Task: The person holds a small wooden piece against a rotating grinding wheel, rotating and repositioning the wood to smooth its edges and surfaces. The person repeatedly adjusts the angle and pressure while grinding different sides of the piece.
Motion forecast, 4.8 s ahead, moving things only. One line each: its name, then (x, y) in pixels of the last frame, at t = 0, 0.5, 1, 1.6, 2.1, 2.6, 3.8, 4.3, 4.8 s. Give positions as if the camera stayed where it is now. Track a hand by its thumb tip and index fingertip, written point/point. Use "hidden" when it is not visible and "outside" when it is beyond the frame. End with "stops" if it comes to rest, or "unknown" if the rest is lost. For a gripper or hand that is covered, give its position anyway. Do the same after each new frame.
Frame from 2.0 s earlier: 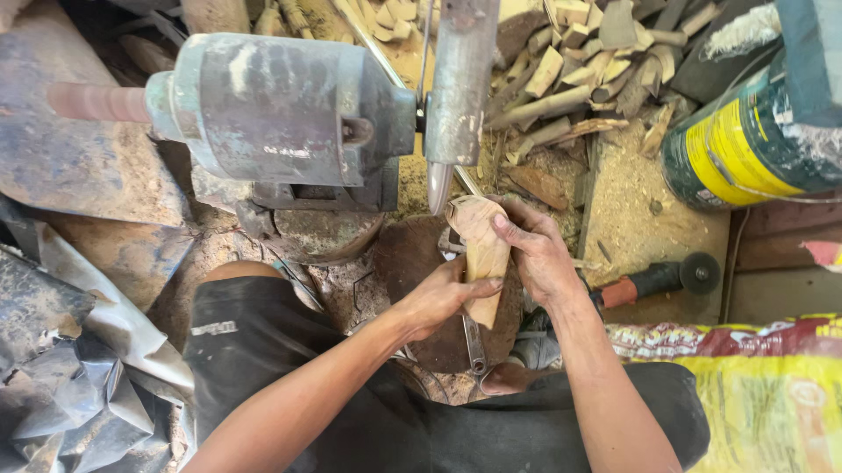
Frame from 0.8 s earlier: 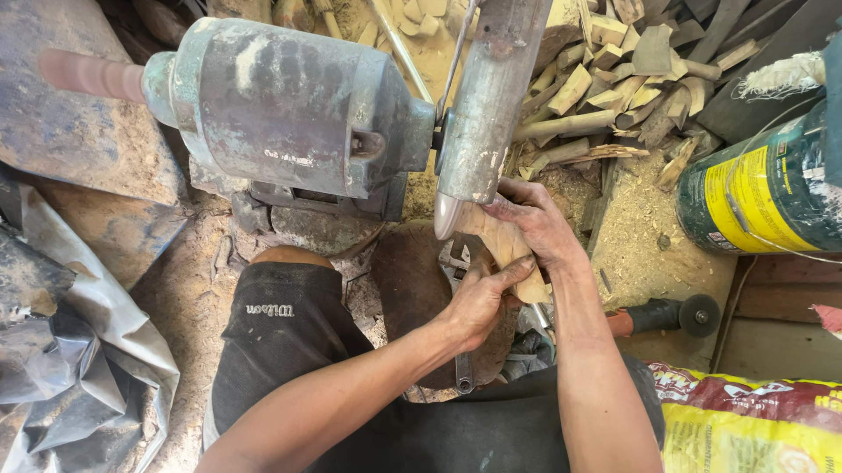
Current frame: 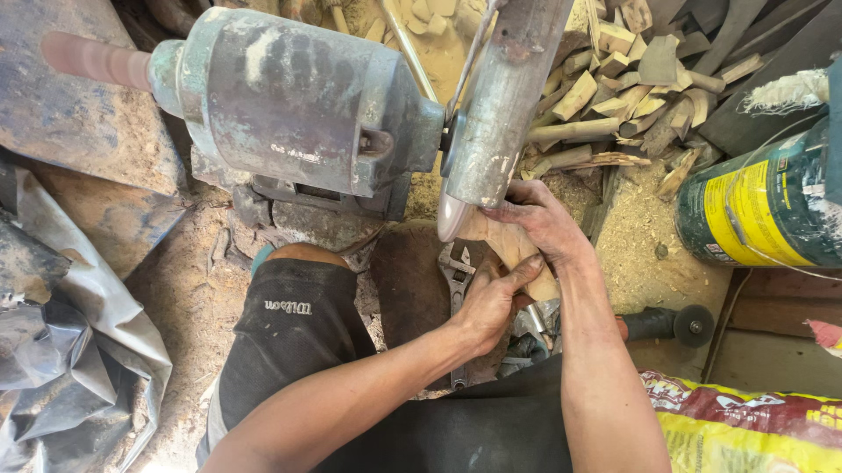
curved light wooden handle blank: (509, 244) (501, 249) (502, 264) (479, 320) (487, 305) (488, 220) (474, 232) stops
left hand: (535, 259)/(527, 249) (522, 267)/(517, 257) (495, 296)/(472, 266) (445, 317)/(453, 303) (441, 257)/(457, 266) (489, 267)/(496, 271) (483, 252)/(494, 276) (480, 244)/(489, 268) (478, 246)/(486, 269)
right hand: (485, 209)/(477, 197) (486, 205)/(475, 192) (527, 229)/(524, 225) (507, 343)/(513, 282) (486, 312)/(494, 275) (502, 217)/(514, 179) (481, 201)/(490, 163) (490, 195)/(502, 161) (489, 196)/(504, 161)

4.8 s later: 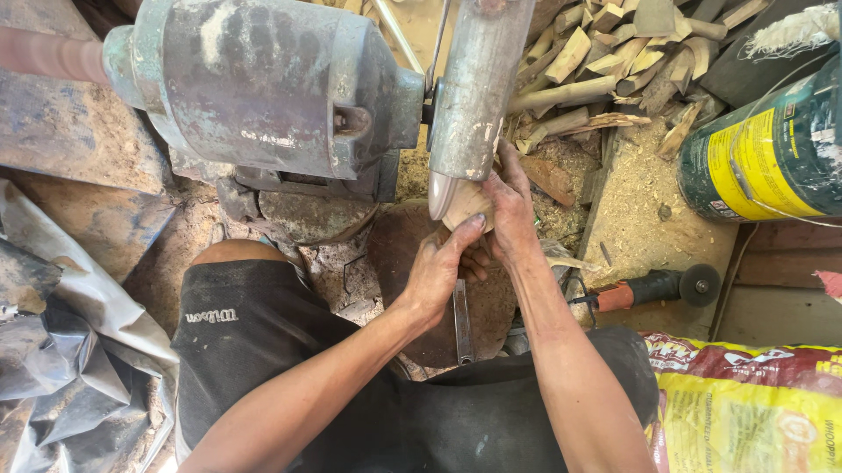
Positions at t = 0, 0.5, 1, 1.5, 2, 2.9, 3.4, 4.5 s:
curved light wooden handle blank: (467, 204) (466, 211) (468, 205) (470, 216) (513, 226) (493, 263) (477, 245) (496, 225)
left hand: (473, 222)/(483, 246) (476, 234)/(488, 258) (473, 225)/(482, 247) (478, 249)/(487, 265) (472, 276)/(475, 245) (491, 306)/(493, 287) (473, 278)/(475, 267) (522, 258)/(518, 241)
right hand: (482, 170)/(496, 133) (472, 180)/(477, 141) (482, 171)/(489, 135) (477, 188)/(495, 149) (527, 234)/(531, 200) (502, 255)/(512, 221) (482, 225)/(483, 190) (486, 204)/(472, 171)

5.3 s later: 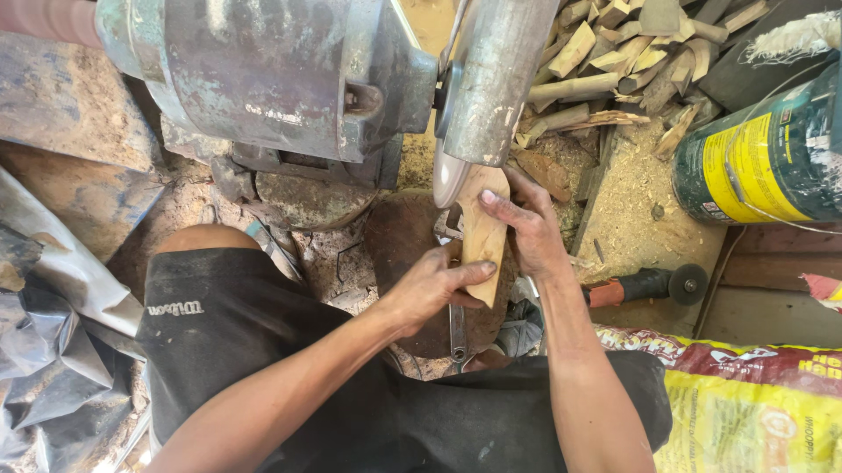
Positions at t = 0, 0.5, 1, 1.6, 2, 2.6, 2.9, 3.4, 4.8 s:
curved light wooden handle blank: (483, 231) (487, 229) (512, 217) (517, 215) (514, 214) (517, 203) (521, 200) (516, 217) (491, 253)
left hand: (490, 264)/(485, 250) (500, 267)/(496, 251) (546, 254)/(539, 234) (549, 247)/(543, 237) (538, 252)/(536, 242) (569, 233)/(572, 229) (569, 227)/(563, 212) (548, 254)/(547, 244) (437, 281)/(448, 240)
right hand: (486, 195)/(486, 165) (485, 201)/(479, 168) (483, 189)/(462, 162) (491, 186)/(471, 166) (499, 179)/(486, 159) (491, 184)/(481, 170) (494, 181)/(486, 167) (490, 181)/(482, 163) (525, 282)/(529, 229)

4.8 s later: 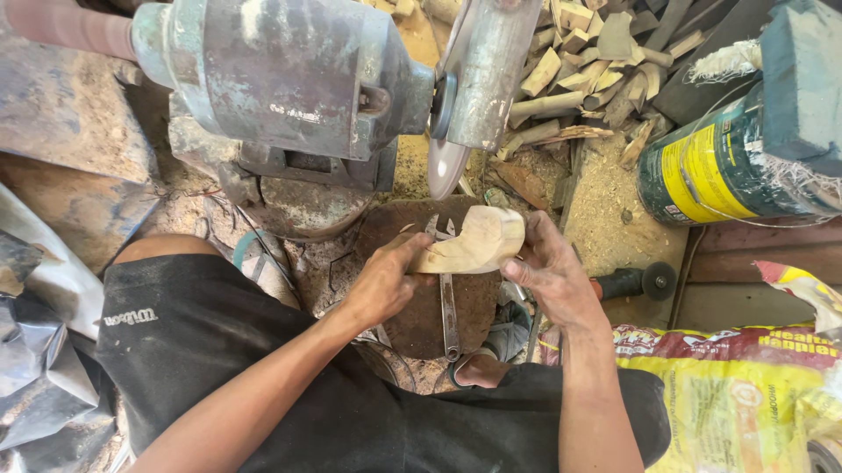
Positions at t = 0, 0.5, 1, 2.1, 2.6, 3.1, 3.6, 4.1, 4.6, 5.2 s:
curved light wooden handle blank: (474, 246) (470, 231) (459, 215) (455, 211) (458, 213) (460, 212) (455, 210) (455, 215) (457, 223) (460, 222)
left hand: (425, 276)/(434, 237) (444, 268)/(431, 221) (439, 250)/(426, 214) (459, 254)/(441, 225) (442, 241)/(436, 206) (440, 245)/(437, 210) (459, 252)/(445, 223) (464, 261)/(446, 233) (466, 254)/(463, 239) (465, 282)/(453, 249)
right hand: (505, 266)/(507, 222) (494, 249)/(504, 192) (478, 228)/(483, 174) (469, 209)/(467, 168) (477, 223)/(476, 176) (482, 227)/(481, 177) (472, 214)/(466, 173) (467, 202)/(465, 166) (466, 183)/(463, 161) (474, 238)/(475, 172)

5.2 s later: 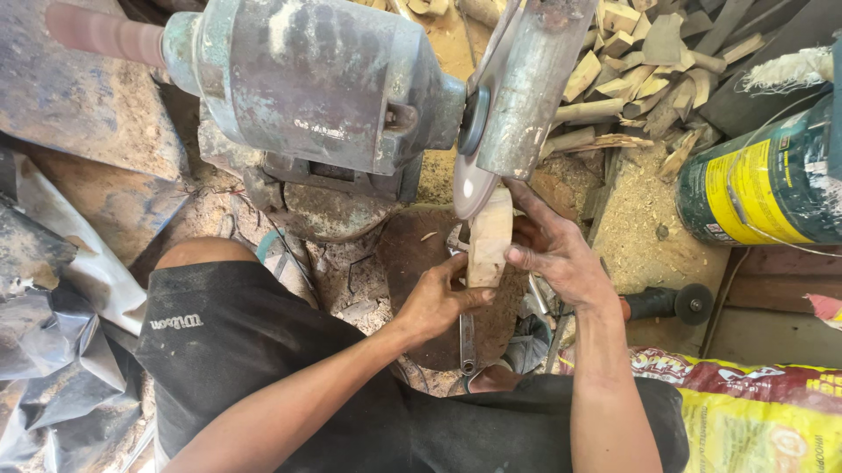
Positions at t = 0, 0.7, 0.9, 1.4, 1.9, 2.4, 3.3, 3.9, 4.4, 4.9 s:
curved light wooden handle blank: (491, 236) (484, 243) (485, 241) (482, 247) (481, 243) (485, 244) (479, 238) (484, 220) stops
left hand: (493, 299)/(480, 262) (493, 270)/(493, 260) (492, 267)/(489, 253) (494, 295)/(491, 272) (492, 279)/(488, 264) (495, 275)/(487, 259) (496, 311)/(505, 285) (494, 245)/(503, 238) (497, 226)/(505, 221) (497, 226)/(505, 220)
right hand: (507, 258)/(509, 186) (501, 201)/(496, 174) (501, 200)/(500, 163) (496, 231)/(493, 178) (497, 206)/(497, 163) (508, 201)/(522, 164) (514, 194)/(502, 155) (514, 141)/(500, 128) (518, 126)/(504, 115) (508, 130)/(508, 117)

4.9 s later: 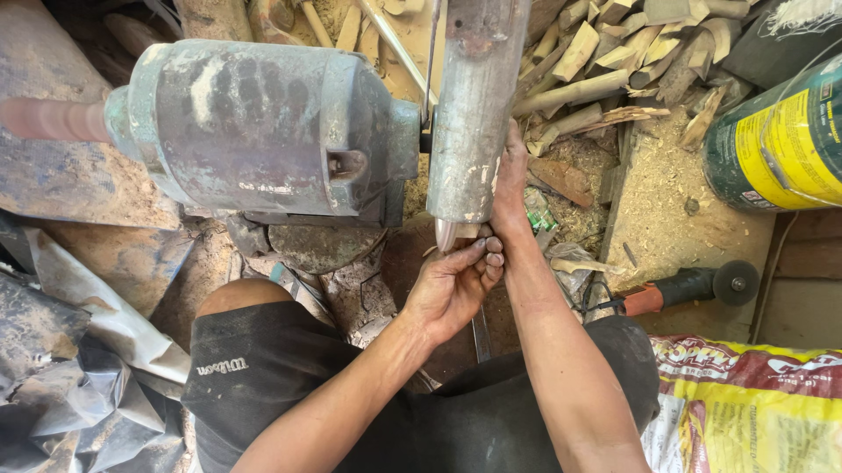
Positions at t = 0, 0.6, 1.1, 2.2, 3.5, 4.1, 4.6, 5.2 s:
curved light wooden handle blank: (466, 230) (455, 240) (457, 251) (458, 251) (466, 223) (460, 230) (455, 244) (461, 260)
left hand: (477, 243)/(486, 235) (466, 271)/(478, 272) (470, 297)/(488, 303) (478, 296)/(484, 289) (480, 242)/(485, 234) (476, 259)/(482, 258) (460, 272)/(476, 289) (476, 317)/(493, 325)
right hand: (480, 134)/(481, 117) (476, 159)/(491, 127) (468, 201)/(479, 157) (484, 176)/(464, 180) (485, 131)/(481, 116) (478, 142)/(489, 114) (475, 189)/(492, 144) (472, 230)/(482, 180)

